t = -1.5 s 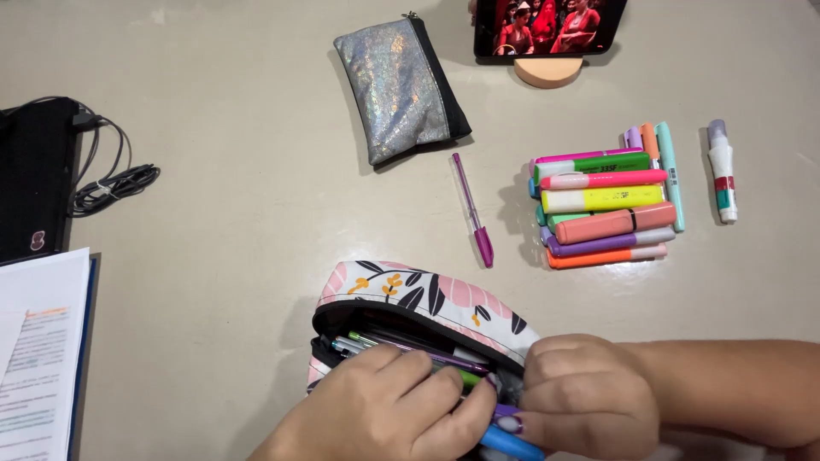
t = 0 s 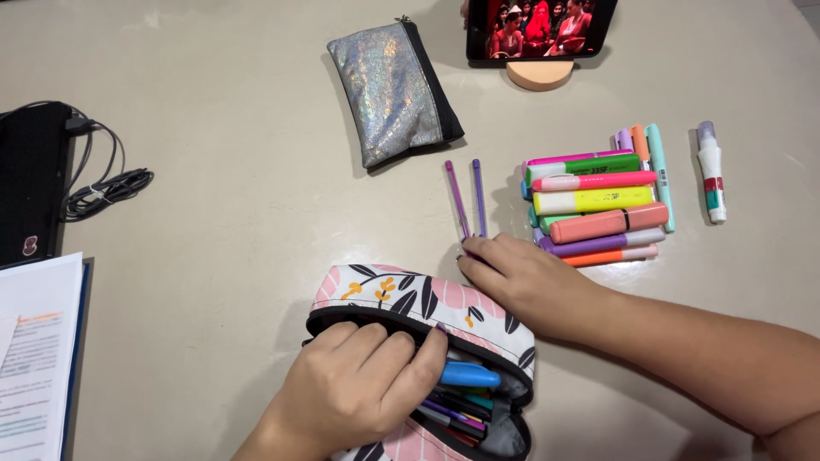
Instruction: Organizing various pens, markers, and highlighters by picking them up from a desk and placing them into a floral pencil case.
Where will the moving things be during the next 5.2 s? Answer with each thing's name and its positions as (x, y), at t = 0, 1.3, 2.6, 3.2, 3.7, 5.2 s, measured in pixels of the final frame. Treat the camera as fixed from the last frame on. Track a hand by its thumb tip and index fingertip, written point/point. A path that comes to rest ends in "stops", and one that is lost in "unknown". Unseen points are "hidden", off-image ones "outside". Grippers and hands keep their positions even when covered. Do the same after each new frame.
magenta capped ballpoint pen: (460, 215) (444, 226) stops
purple capped ballpoint pen: (480, 215) (457, 226) stops
light blue ballpoint pen: (429, 370) (433, 377) (489, 217) (476, 221) (469, 225) (469, 225)
lime green ballpoint pen: (425, 372) (425, 372) (425, 372) (425, 372) (423, 353) (479, 224)
left hand: (424, 351)/(437, 337) (427, 351)/(432, 343) (408, 358)/(420, 356) (407, 361)/(416, 358) (407, 364)/(418, 359) (413, 360)/(419, 361)
right hand: (482, 278)/(463, 262) (508, 278)/(480, 256) (505, 283)/(492, 267) (506, 297)/(478, 262) (511, 307)/(488, 271) (494, 277)/(473, 258)

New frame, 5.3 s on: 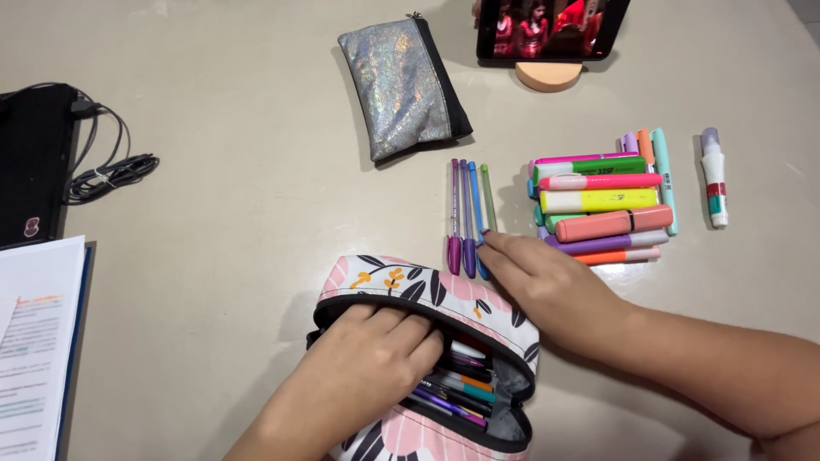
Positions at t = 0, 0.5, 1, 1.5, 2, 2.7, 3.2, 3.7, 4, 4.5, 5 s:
gray pen with teal cap: (443, 380) (443, 380) (445, 364) (451, 349) (492, 410) (507, 217) (506, 222) (495, 223) stops
left hand: (414, 353)/(427, 348) (431, 369)/(439, 341) (408, 362)/(432, 350) (411, 353)/(419, 357) (453, 370)/(473, 376) (393, 349)/(408, 348) (398, 347)/(409, 347) (401, 348)/(417, 338) (411, 353)/(419, 347) (396, 354)/(406, 359) (447, 354)/(446, 367)
right hand: (507, 275)/(483, 252) (499, 292)/(473, 257) outside/(524, 455) (515, 436)/(503, 427) (541, 454)/(515, 442) (527, 257)/(508, 252) (535, 286)/(516, 279) (536, 285)/(514, 281) (519, 325)/(497, 302) (466, 371)/(461, 353) (522, 391)/(489, 379)

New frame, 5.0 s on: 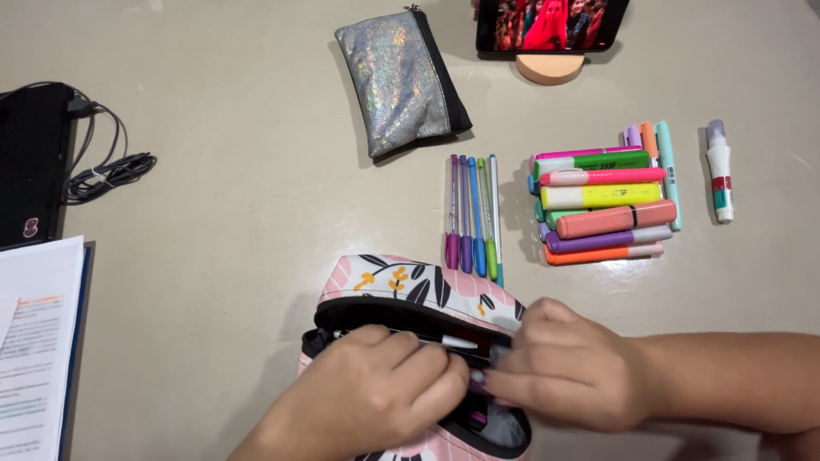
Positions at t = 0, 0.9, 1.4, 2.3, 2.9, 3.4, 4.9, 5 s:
translucent mauve pen: (433, 369) (471, 219) (458, 215) stops
black pen with white cap: (416, 337) (416, 337) (418, 343) (422, 353) (451, 386) (595, 271) (470, 218) (470, 218)
left hand: (445, 358)/(444, 370) (400, 349)/(406, 358) (399, 346)/(405, 359) (399, 353)/(415, 345) (455, 370)/(470, 378) (433, 353)/(417, 344) (381, 352)/(406, 339) (394, 350)/(415, 334)
right hand: (521, 395)/(487, 383) (495, 270)/(486, 258) (482, 272)/(460, 259) (509, 448)/(497, 439) (548, 447)/(513, 420) (633, 377)/(628, 344) (528, 411)/(518, 410) (528, 412)/(518, 410)

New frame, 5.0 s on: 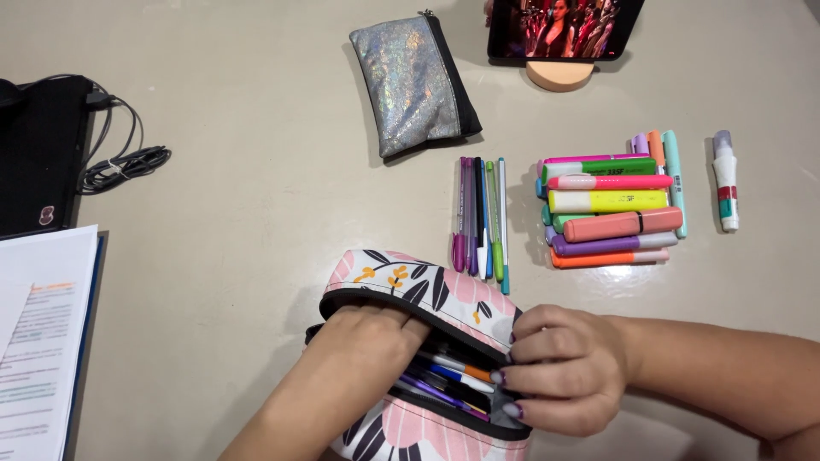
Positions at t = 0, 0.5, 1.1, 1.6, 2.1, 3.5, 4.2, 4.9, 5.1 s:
dark gray pen with black cap: hidden hidden (468, 373) (487, 215) stops
clear black ballpoint pen: hidden hidden hidden hidden hidden (488, 378) (505, 215) (512, 224) (511, 224)
left hand: (399, 346)/(420, 331) (421, 371)/(417, 372) (475, 374)/(440, 372) (405, 349)/(412, 348) (399, 348)/(411, 343) (454, 354)/(456, 353) (391, 352)/(423, 332) stops
right hand: (532, 408)/(521, 405) (512, 390)/(492, 384) (537, 411)/(522, 392) (517, 265)/(495, 249) (503, 260)/(482, 248) (585, 411)/(531, 399) (528, 255)/(507, 240) (541, 293)/(507, 266) (539, 292)/(505, 260)

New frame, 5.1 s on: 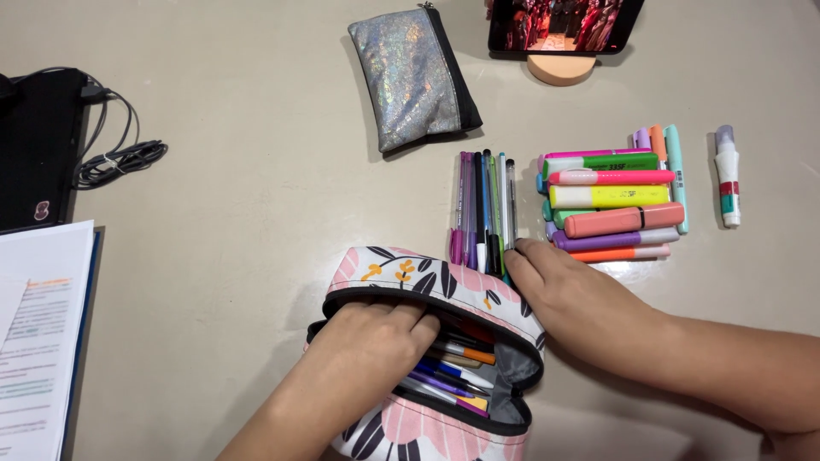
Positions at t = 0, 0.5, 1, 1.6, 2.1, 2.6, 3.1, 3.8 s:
gray pen with orange cap: (443, 346) (443, 334) (469, 362) (614, 227) (511, 207) (507, 218) stops
left hand: (394, 348)/(426, 327) (402, 346)/(428, 330) (446, 348)/(460, 348) (398, 344)/(418, 336) (395, 343)/(415, 336) (397, 343)/(417, 335) (394, 340)/(414, 335) (405, 350)/(420, 342)
right hand: (541, 289)/(507, 257) (523, 383)/(491, 361) (538, 396)/(499, 375) (736, 191)/(703, 187) (527, 244)/(515, 238) (527, 283)/(507, 272) (533, 281)/(531, 286) (542, 334)/(518, 308)

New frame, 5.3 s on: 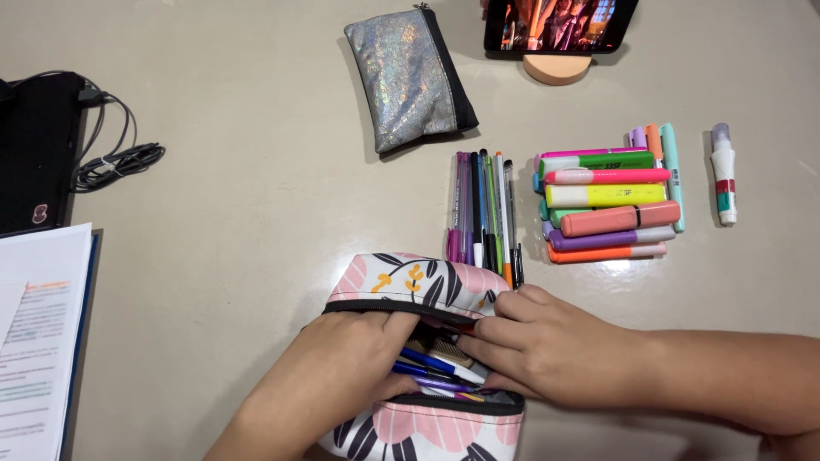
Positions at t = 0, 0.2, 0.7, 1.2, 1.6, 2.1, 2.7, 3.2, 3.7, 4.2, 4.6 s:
blue mechanical pencil: hidden hidden (459, 353) (600, 271) (524, 214) (496, 215) stops
light gray pen with black cap: hidden hidden hidden hidden hidden hidden hidden (434, 342) (585, 299) (516, 220) (489, 199)
left hand: (409, 385)/(401, 331) (398, 383)/(415, 335) (451, 355)/(418, 349) (405, 327)/(409, 336) (419, 351)/(402, 340) (412, 368)/(398, 335) (393, 346)/(404, 351) (406, 338)/(412, 347) (400, 332)/(412, 337) (389, 331)/(402, 335) (381, 334)/(398, 338)
right hand: (481, 382)/(455, 341) (482, 378)/(462, 341) (498, 374)/(473, 342) (689, 259)/(674, 243) (567, 224)/(543, 227) (503, 274)/(487, 265) (480, 377)/(461, 368) (493, 365)/(469, 341) (656, 290)/(650, 274) (566, 267)/(540, 254) (523, 259)/(508, 247)

